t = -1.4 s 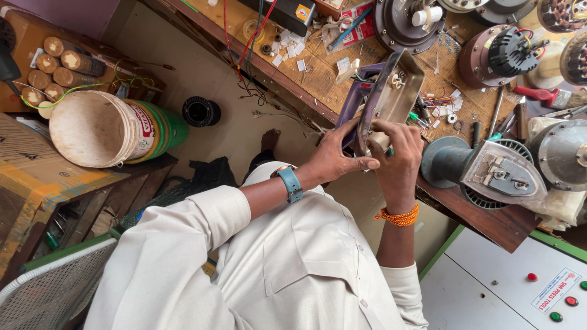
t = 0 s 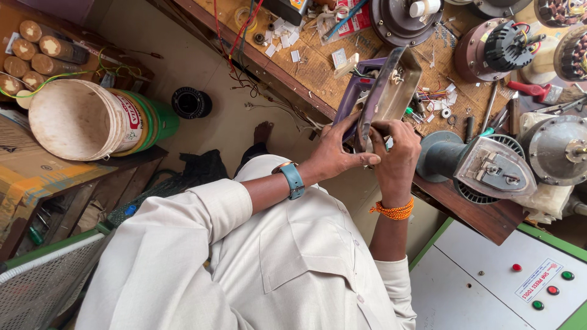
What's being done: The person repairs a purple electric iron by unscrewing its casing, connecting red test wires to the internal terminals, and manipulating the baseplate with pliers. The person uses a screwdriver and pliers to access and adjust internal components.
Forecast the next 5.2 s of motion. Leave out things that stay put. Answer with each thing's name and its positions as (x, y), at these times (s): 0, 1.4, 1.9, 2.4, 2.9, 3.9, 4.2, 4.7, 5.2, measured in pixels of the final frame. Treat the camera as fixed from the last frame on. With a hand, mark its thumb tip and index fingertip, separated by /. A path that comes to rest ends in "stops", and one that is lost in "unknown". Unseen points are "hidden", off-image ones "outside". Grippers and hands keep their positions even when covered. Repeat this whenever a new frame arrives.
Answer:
metal iron cover with purple handle: (385, 96) (324, 70) (334, 70) (344, 77) (340, 65) (398, 85) (397, 82) (366, 98) (347, 111)
left hand: (376, 164)/(363, 111) (325, 133)/(311, 91) (345, 134)/(322, 88) (347, 137)/(323, 90) (328, 115)/(326, 88) (361, 140)/(379, 88) (351, 129)/(372, 93) (344, 77)/(332, 26) (332, 93)/(328, 55)
right hand: (371, 129)/(377, 126) (386, 72)/(388, 71) (332, 111)/(333, 93) (339, 110)/(339, 99) (380, 88)/(374, 81) (401, 99)/(412, 69) (401, 100)/(415, 68) (375, 101)/(383, 72) (359, 108)/(367, 81)

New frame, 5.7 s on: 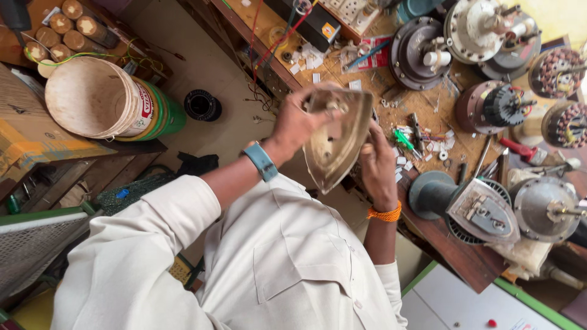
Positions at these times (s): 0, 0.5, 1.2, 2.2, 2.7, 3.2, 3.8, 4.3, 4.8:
metal iron cover with purple handle: (337, 136) (321, 115) (327, 123) (339, 119) (352, 117) (358, 121) (348, 142) (353, 141) (356, 141)
pliers with pink handles: (376, 138) (376, 138) (390, 151) (359, 150) (374, 157) (378, 168) (383, 181) (364, 165) (368, 170)
left hand: (341, 112)/(338, 83) (310, 101)/(307, 71) (330, 111)/(327, 78) (336, 121)/(347, 94) (355, 123)/(366, 99) (359, 126)/(375, 112) (348, 131)/(358, 106) (347, 129)/(357, 111) (353, 130)/(360, 115)
right hand: (368, 144)/(373, 123) (361, 161)/(389, 149) (380, 173)/(376, 157) (380, 173)/(349, 162) (405, 171)/(361, 168) (388, 190)/(368, 180) (395, 209)/(379, 187) (387, 202)/(360, 174) (385, 196)/(361, 177)

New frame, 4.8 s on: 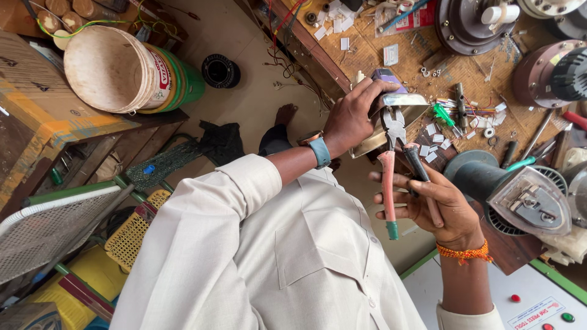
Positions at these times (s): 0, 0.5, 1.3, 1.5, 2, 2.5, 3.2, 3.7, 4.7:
metal iron cover with purple handle: (387, 117) (395, 122) (372, 155) (383, 123) (370, 111) (364, 123) (365, 130) (367, 132) (374, 132)
pliers with pink handles: (399, 154) (407, 167) (421, 169) (437, 146) (474, 102) (488, 95) stops
left hand: (384, 104)/(394, 87) (387, 114)/(404, 98) (380, 139)/(395, 124) (393, 103)/(395, 81) (361, 87)/(364, 64) (371, 89)/(370, 73) (374, 97)/(374, 80) (378, 100)/(377, 85) (385, 108)/(388, 84)
right hand: (417, 182)/(390, 158) (451, 180)/(398, 170) (420, 202)/(437, 171) (433, 188)/(457, 146) (453, 119)/(473, 114) (384, 80)/(391, 83) (383, 92)/(389, 88) (390, 96)/(397, 95) (402, 103)/(407, 105)

